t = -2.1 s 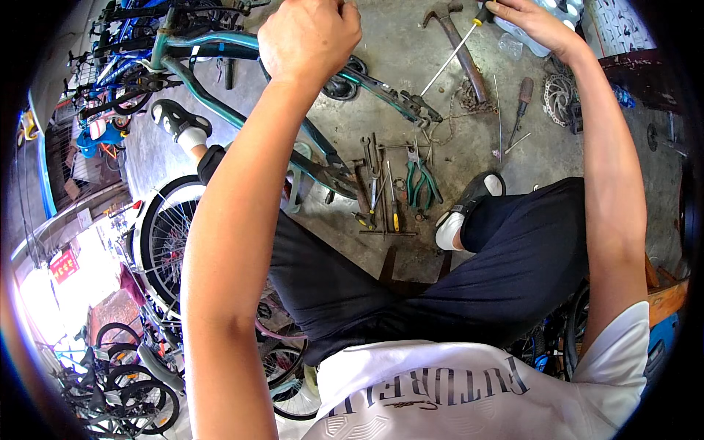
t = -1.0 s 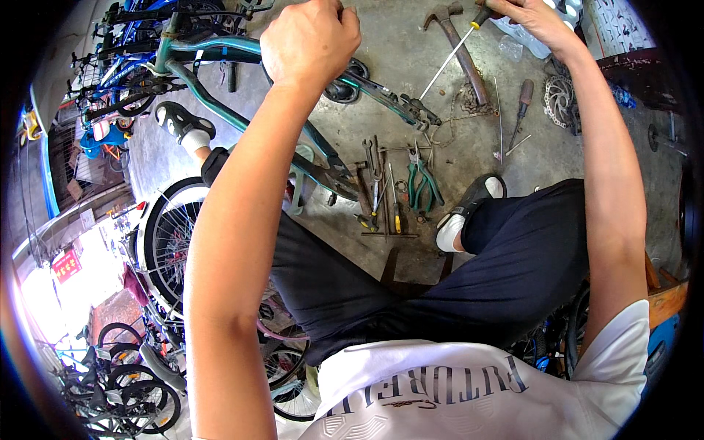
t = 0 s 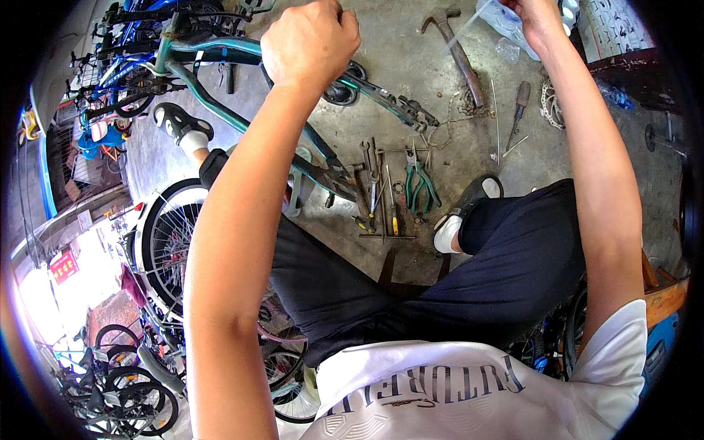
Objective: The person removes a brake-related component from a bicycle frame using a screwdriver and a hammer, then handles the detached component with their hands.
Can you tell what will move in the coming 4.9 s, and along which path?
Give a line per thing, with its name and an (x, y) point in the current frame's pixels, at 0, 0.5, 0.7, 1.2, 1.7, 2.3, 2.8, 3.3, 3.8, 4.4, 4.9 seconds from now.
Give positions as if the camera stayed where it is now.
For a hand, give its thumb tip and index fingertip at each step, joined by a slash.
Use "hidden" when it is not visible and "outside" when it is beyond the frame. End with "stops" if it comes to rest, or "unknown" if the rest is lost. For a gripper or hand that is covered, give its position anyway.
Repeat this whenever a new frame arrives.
black and yellow T-handle hex wrench: (480, 11) (467, 139) (462, 142) (465, 141) (462, 143) (508, 68) (475, 122) (461, 143) (459, 148) (467, 128) (497, 47)
left hand: (350, 12)/(333, 17) (346, 11)/(330, 13) (339, 8)/(323, 17) (342, 8)/(322, 19) (340, 7)/(321, 19) (341, 9)/(323, 21) (345, 5)/(326, 19) (342, 4)/(323, 19) (337, 3)/(319, 18) (339, 7)/(321, 20) (345, 4)/(346, 7)
right hand: outside (450, 111)/(437, 110) (449, 116)/(438, 115) (442, 120)/(435, 116) (433, 123)/(444, 125) (431, 114)/(436, 94) (444, 123)/(450, 99) (438, 130)/(439, 116) (435, 134)/(446, 122) (430, 130)/(447, 113) (451, 116)/(429, 76)

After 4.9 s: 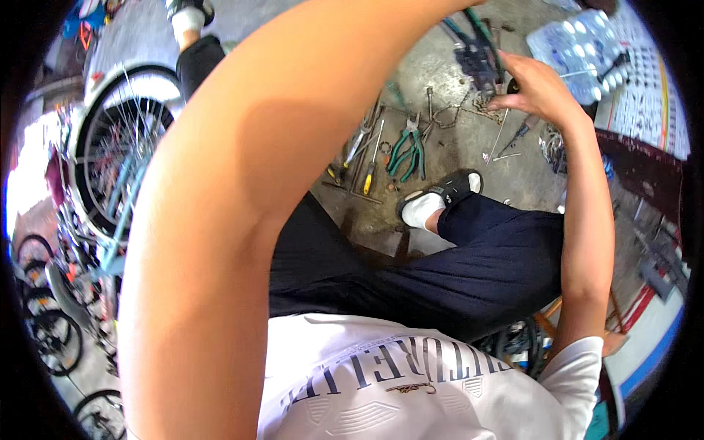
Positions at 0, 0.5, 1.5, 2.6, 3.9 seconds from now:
black and yellow T-handle hex wrench: (567, 76) (564, 54) (561, 52) (559, 119) (616, 70)
black disc brake caliper: (480, 64) (497, 68) (485, 66) (488, 62) (485, 80)
right hand: (498, 102)/(496, 61) (515, 86)/(505, 58) (502, 83)/(494, 59) (504, 90)/(510, 93) (626, 64)/(618, 62)

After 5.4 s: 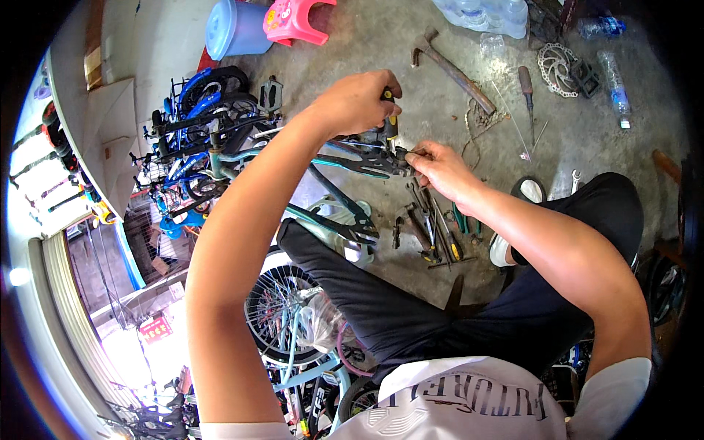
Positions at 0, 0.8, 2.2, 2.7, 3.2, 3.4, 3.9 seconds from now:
black and yellow T-handle hex wrench: (389, 113) (403, 142) (333, 109) (329, 110) (330, 109) (330, 108) (311, 133)
left hand: (393, 108)/(392, 95) (407, 121)/(402, 112) (415, 117)/(396, 105) (416, 118)/(397, 110) (417, 116)/(397, 109) (415, 116)/(399, 108) (409, 60)/(383, 42)
right hand: (406, 156)/(408, 162) (406, 158)/(401, 161) (417, 170)/(404, 159) (417, 170)/(406, 159) (415, 171)/(403, 159) (416, 171)/(403, 158) (427, 162)/(415, 144)

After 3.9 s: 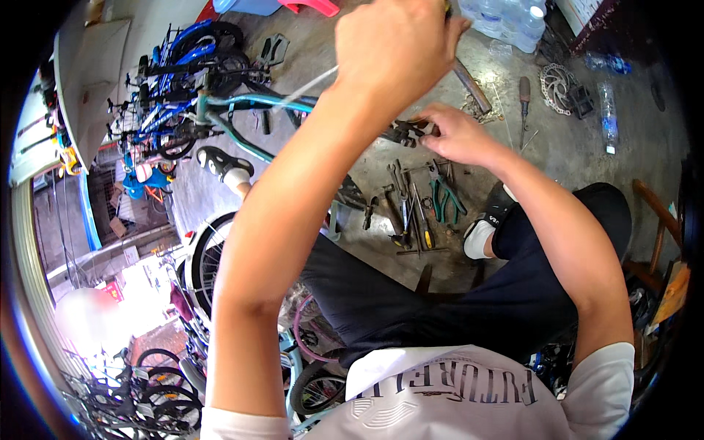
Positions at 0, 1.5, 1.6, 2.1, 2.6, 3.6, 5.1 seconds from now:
black and yellow T-handle hex wrench: (327, 75) (430, 212) (430, 213) (432, 216) (434, 218) (434, 223) (445, 222)
black disc brake caliper: (405, 132) (400, 118) (399, 119) (399, 117) (407, 113) (404, 115) (418, 112)
left hand: (446, 29)/(424, 8) (430, 219)/(425, 206) (430, 220)/(426, 207) (433, 222)/(428, 211) (432, 223)/(428, 211) (434, 229)/(428, 217) (444, 228)/(440, 216)
right hand: (424, 138)/(414, 119) (429, 131)/(449, 117) (432, 126)/(450, 115) (427, 133)/(453, 121) (445, 124)/(460, 113) (437, 120)/(438, 105) (456, 122)/(455, 102)

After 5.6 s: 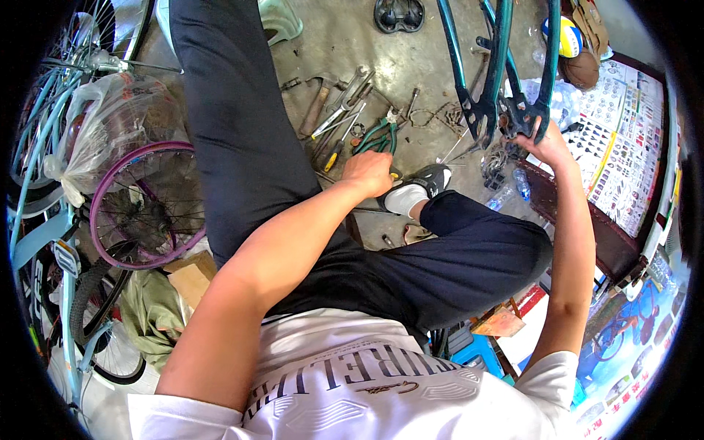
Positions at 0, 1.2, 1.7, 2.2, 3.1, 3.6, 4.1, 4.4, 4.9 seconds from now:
black and yellow T-handle hex wrench: (393, 175) (393, 170) (363, 161) (350, 166) (363, 156) (379, 145) (437, 137) (482, 163) (542, 147)
left hand: (388, 179)/(385, 165) (387, 174)/(383, 162) (362, 167)/(358, 151) (350, 172)/(346, 156) (370, 162)/(353, 149) (387, 149)/(371, 142) (444, 138)/(437, 141) (479, 148)/(473, 156) (461, 172)/(456, 172)
right hand: (518, 141)/(517, 118) (515, 133)/(521, 110) (545, 147)/(544, 137) (544, 153)/(545, 147) (530, 163)/(532, 150) (524, 163)/(527, 149) (500, 169)/(505, 146) (476, 180)/(488, 149) (543, 145)/(542, 133)

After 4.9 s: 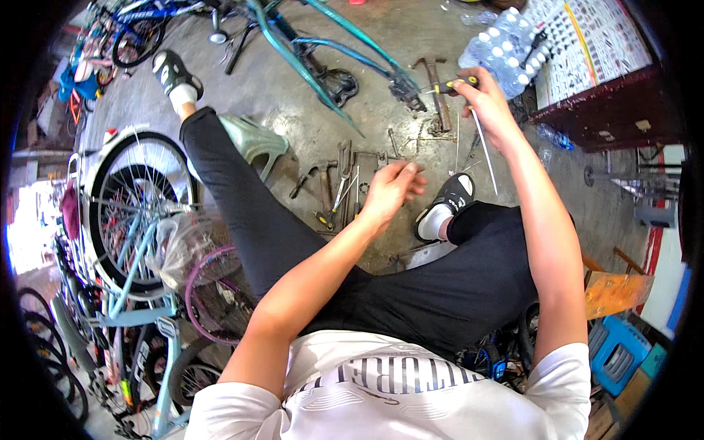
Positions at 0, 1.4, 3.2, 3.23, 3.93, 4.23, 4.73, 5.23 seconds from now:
black and yellow T-handle hex wrench: (462, 86) (443, 83) (446, 152) (444, 154) (406, 222) stops
black and yellow T-handle hex wrench: (327, 220) (327, 220) hidden hidden (347, 196) (385, 197) (480, 50) (476, 41)
left hand: (413, 166)/(420, 170) (372, 124)/(378, 117) (371, 222)/(375, 212) (366, 226)/(368, 217) (342, 218)/(341, 217) (380, 213)/(371, 208) (468, 61)/(464, 54) (389, 32)/(390, 18)
right hand: (454, 84)/(455, 77) (430, 71)/(450, 84) (454, 164)/(451, 148) (451, 166)/(449, 150) (413, 227)/(414, 218) (430, 180)/(433, 170) (507, 53)/(472, 67) (453, 41)/(458, 60)

